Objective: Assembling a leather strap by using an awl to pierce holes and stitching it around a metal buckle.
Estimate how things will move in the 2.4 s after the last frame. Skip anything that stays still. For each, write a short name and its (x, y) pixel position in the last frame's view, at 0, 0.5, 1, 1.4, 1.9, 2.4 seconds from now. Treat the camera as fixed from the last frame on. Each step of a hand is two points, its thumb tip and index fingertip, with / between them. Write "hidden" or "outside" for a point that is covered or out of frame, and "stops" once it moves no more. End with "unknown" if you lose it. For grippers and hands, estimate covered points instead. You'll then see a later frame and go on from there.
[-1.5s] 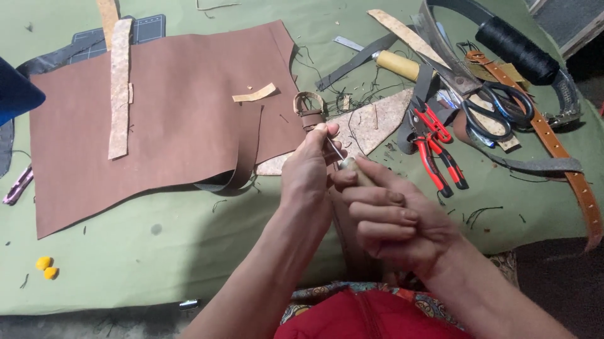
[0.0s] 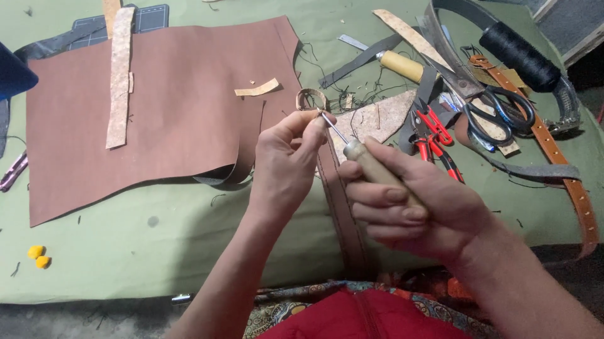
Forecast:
wooden-handled awl: (366, 162) (356, 167) (359, 164) (357, 167) (378, 171) (358, 197)
left hand: (322, 120)/(336, 122) (317, 124)/(322, 124) (322, 121)/(326, 121) (324, 123)/(325, 126) (327, 135)/(327, 144) (328, 159)/(324, 177)
right hand: (361, 140)/(357, 172) (331, 170)/(335, 123) (327, 158)/(333, 114) (338, 159)/(332, 113) (360, 142)/(331, 140) (342, 180)/(333, 157)

